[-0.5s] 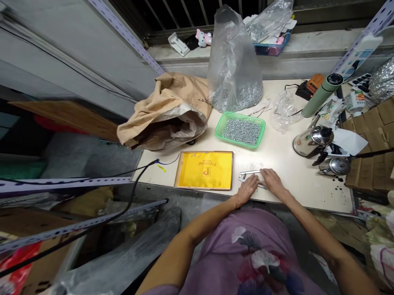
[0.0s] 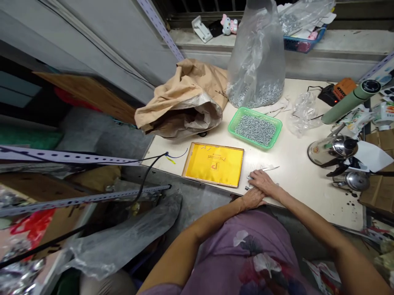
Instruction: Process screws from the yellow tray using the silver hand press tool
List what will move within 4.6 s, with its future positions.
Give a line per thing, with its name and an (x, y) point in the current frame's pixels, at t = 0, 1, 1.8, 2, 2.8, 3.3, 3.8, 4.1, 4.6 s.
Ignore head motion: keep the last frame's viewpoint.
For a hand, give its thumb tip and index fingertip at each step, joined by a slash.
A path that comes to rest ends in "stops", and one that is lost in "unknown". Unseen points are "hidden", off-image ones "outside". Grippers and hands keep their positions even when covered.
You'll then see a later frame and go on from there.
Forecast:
left hand: (267, 204)/(270, 194) (206, 150)/(208, 152) (252, 186)/(253, 190) (251, 186)/(252, 190) (251, 188)/(252, 191) (259, 189)/(259, 184) (264, 184)/(266, 182) (264, 184)/(265, 184) (268, 199)/(274, 189)
right hand: (254, 181)/(251, 181) (259, 167)/(256, 163) (270, 189)/(267, 189) (271, 189)/(268, 189) (267, 187)/(267, 167) (268, 186)/(268, 176) (272, 185)/(267, 183) (272, 184)/(269, 185) (274, 172)/(274, 173)

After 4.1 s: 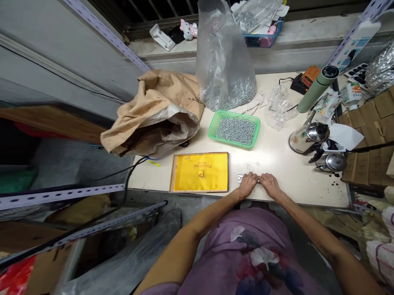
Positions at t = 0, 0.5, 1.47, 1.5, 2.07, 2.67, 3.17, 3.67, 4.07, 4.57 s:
silver hand press tool: (251, 179) (250, 177) (246, 178) (246, 179) (239, 184) (242, 184) (249, 175) stops
left hand: (254, 180)/(256, 181) (260, 195)/(264, 184) (184, 159)/(188, 158) (184, 159)/(187, 157) (188, 156)/(189, 155) (186, 160)/(190, 159) (244, 185)/(243, 185) stops
right hand: (261, 179)/(259, 180) (261, 167)/(261, 168) (240, 187)/(240, 190) (240, 187)/(239, 190) (236, 177)/(231, 176) (250, 174)/(248, 168) (261, 180)/(259, 181) stops

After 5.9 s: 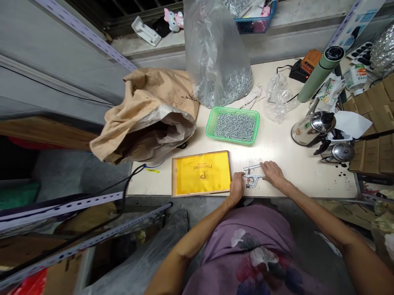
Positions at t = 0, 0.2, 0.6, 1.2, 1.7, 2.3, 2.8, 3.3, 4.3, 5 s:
silver hand press tool: (252, 174) (256, 171) (260, 171) (259, 174) (261, 170) (255, 170) (253, 171) (253, 170) (260, 167) (259, 168)
left hand: (243, 178)/(246, 174) (252, 176)/(256, 168) (259, 177)/(260, 168) (262, 176)/(264, 177) (258, 170)/(259, 166) (234, 170)/(236, 173) (245, 188)/(249, 182) (245, 188)/(251, 178) (244, 185)/(242, 187) (253, 173)/(252, 174)
right hand: (263, 176)/(258, 164) (263, 176)/(259, 165) (265, 175)/(262, 167) (266, 175)/(266, 177) (266, 174)/(266, 162) (250, 179)/(248, 181) (250, 171)/(246, 171) (257, 160)/(254, 161) (247, 173)/(245, 174) (268, 171)/(265, 163)

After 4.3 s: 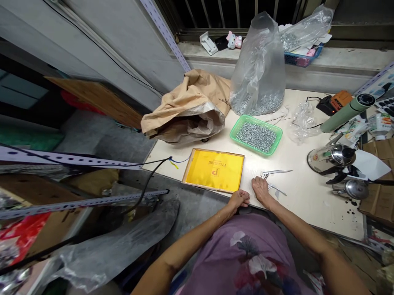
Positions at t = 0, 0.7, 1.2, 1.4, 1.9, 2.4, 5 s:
silver hand press tool: (270, 181) (269, 181) (267, 180) (266, 180) (266, 181) (266, 181) (252, 182)
left hand: (251, 194)/(248, 195) (261, 184)/(260, 186) (258, 186)/(258, 189) (256, 187)/(257, 188) (256, 187)/(256, 189) (256, 187)/(257, 189) (261, 197)/(264, 196)
right hand: (256, 183)/(253, 183) (277, 187)/(276, 178) (278, 190)/(274, 190) (277, 190)/(273, 190) (277, 190)/(273, 190) (273, 190)/(276, 169) (247, 187)/(245, 179)

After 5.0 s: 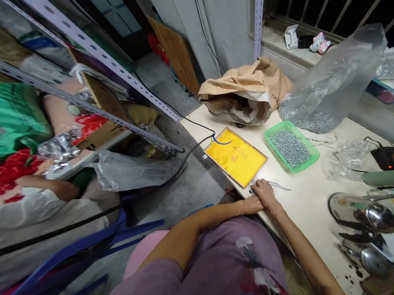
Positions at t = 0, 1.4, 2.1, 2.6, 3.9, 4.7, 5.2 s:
silver hand press tool: (263, 188) (265, 188) (265, 188) (265, 188) (271, 193) stops
left hand: (264, 206)/(266, 208) (220, 155)/(222, 148) (234, 146)/(238, 145) (230, 156)/(232, 154) (257, 191)/(256, 192) (261, 195)/(258, 197) (260, 196)/(258, 197)
right hand: (256, 190)/(258, 182) (264, 168)/(271, 162) (264, 171)/(270, 164) (261, 170)/(268, 164) (280, 211)/(275, 207) (280, 211)/(274, 209) (275, 207)/(278, 198)

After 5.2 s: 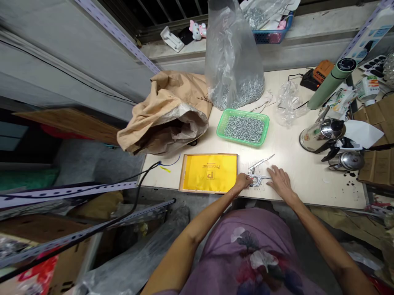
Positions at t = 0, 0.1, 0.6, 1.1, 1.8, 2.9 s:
left hand: (252, 181)/(251, 184) (252, 181)/(251, 184) (252, 180)/(250, 185) (264, 179)/(267, 166) (265, 176)/(265, 176) (261, 204)/(266, 194)
right hand: (268, 179)/(266, 170) (266, 179)/(264, 163) (267, 176)/(263, 164) (268, 179)/(266, 167) (271, 176)/(269, 178) (249, 181)/(248, 183)

